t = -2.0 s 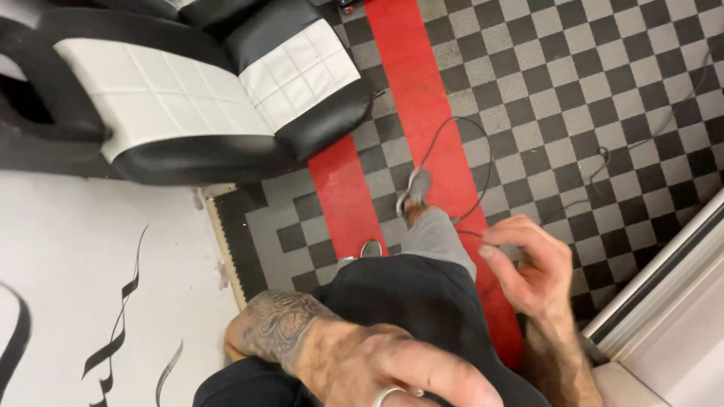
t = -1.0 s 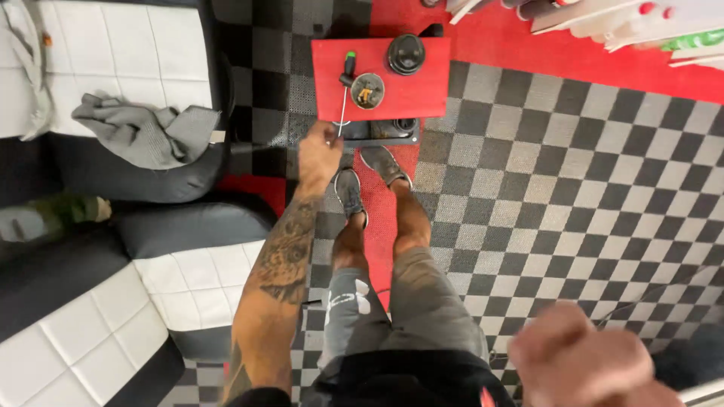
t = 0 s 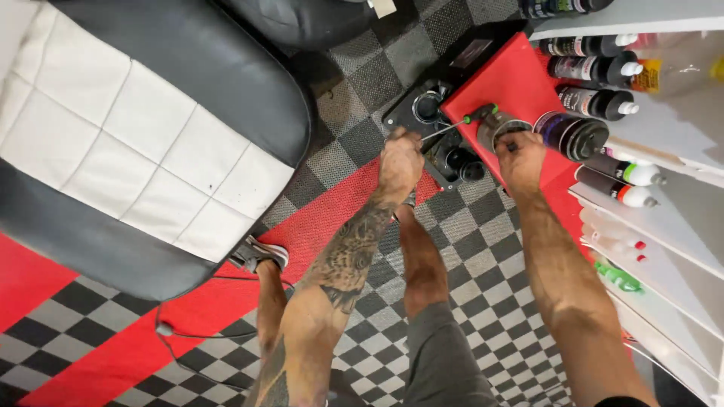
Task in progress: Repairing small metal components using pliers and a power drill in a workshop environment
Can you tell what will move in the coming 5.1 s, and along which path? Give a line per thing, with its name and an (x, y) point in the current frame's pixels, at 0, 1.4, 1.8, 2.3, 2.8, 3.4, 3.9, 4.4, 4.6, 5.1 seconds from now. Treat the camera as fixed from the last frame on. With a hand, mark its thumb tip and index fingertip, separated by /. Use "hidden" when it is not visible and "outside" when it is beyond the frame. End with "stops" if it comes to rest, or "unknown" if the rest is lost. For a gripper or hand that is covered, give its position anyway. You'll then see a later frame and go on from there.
screwdriver with black and green handle: (456, 124) outside outside outside outside outside outside outside outside outside
left hand: (418, 145)/(424, 141) outside outside outside outside outside outside outside outside outside
right hand: (497, 140)/(499, 137) (272, 279)/(280, 271) outside outside outside outside outside outside outside outside

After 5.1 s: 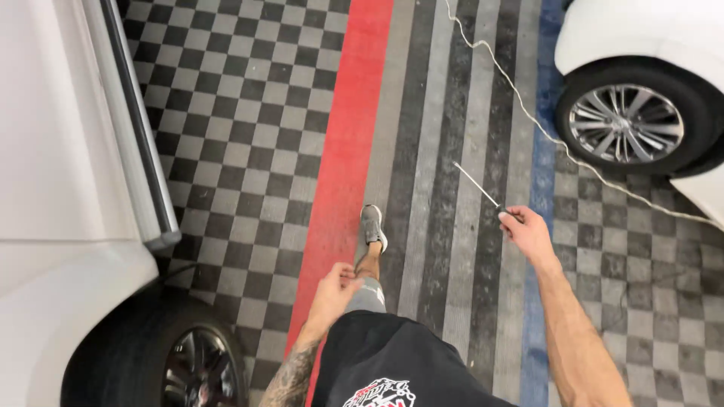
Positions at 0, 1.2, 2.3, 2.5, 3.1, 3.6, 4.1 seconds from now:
screwdriver with black and green handle: (490, 198) outside outside outside outside hidden hidden
left hand: (359, 281)/(354, 269) outside outside outside outside outside outside
right hand: (503, 220)/(505, 220) outside outside outside outside outside outside

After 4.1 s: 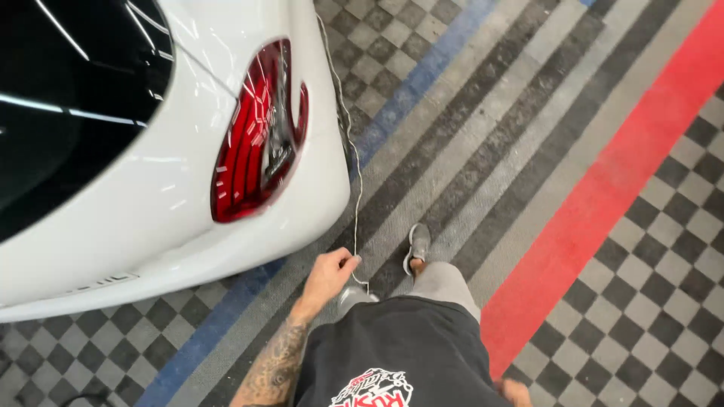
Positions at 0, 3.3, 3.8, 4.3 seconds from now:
left hand: (354, 256)/(344, 269) outside outside outside
right hand: (489, 374)/(491, 376) outside outside outside

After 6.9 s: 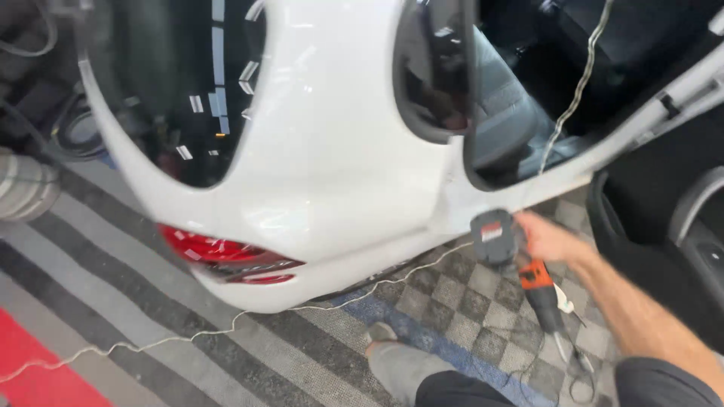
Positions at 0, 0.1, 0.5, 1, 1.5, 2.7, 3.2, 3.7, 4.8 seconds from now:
orange and black cordless drill: (527, 269) (471, 333) outside outside outside outside outside outside outside
right hand: (517, 254)/(489, 230) (435, 330)/(419, 315) outside outside outside outside outside outside outside

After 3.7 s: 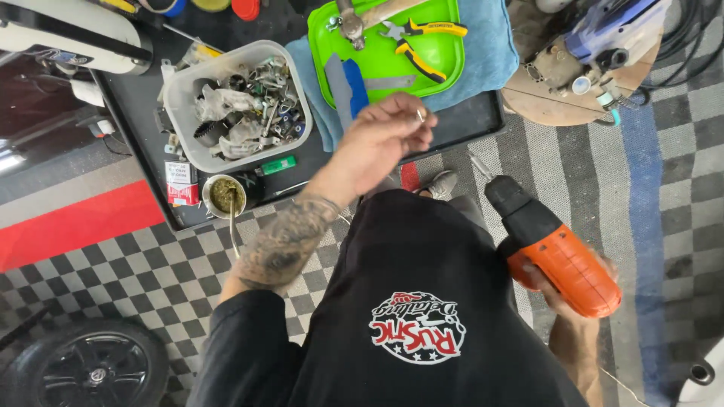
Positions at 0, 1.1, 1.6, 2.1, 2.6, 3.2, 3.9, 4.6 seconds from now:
orange and black cordless drill: (557, 256) (581, 250) (571, 242) (606, 229) (644, 241) (660, 259) (681, 292) (673, 236)
small flat metal clip: (402, 139) (402, 139) (402, 139) (402, 139) hidden hidden (556, 136) (569, 119)
small silver screw: (421, 114) (491, 124) (497, 120) (565, 134) (577, 119) (615, 131) (653, 164) (569, 184)
left hand: (418, 122)/(425, 112) (487, 130)/(500, 115) (489, 124)/(500, 114) (558, 142)/(566, 121) (414, 130)/(423, 132) (405, 142)/(396, 134) (554, 138)/(569, 113) (566, 121)/(569, 113)
right hand: (533, 256)/(545, 251) (556, 249)/(561, 234) (559, 247)/(559, 226) (598, 245)/(590, 208) (610, 270)/(590, 225) (628, 280)/(607, 234) (661, 333)/(708, 303) (694, 251)/(715, 247)

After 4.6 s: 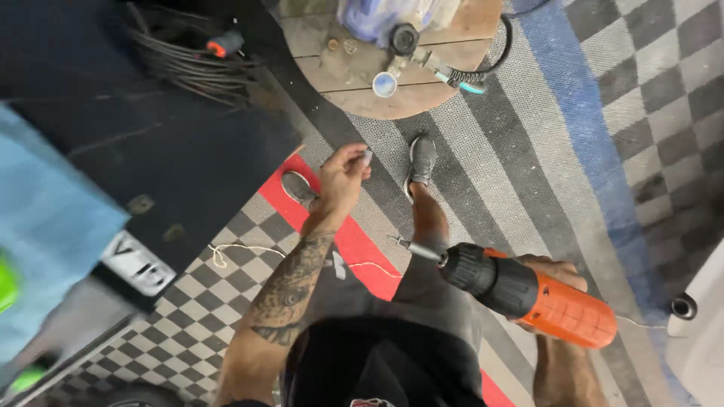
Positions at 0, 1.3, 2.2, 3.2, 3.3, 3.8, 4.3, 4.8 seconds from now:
orange and black cordless drill: (529, 294) (499, 143) (482, 129) (472, 128) (457, 126) (426, 128) stops
small silver screw: (398, 240) hidden hidden hidden hidden (383, 100) stops
left hand: (366, 160)/(367, 147) (402, 114)/(384, 103) (412, 109)/(385, 96) (404, 106)/(390, 99) (399, 103)/(390, 97) (388, 105)/(384, 103) stops
right hand: (549, 324)/(583, 302) (503, 185)/(504, 179) (472, 144)/(472, 135) (464, 144)/(473, 129) (468, 118)/(461, 125) (437, 139)/(440, 136) stops

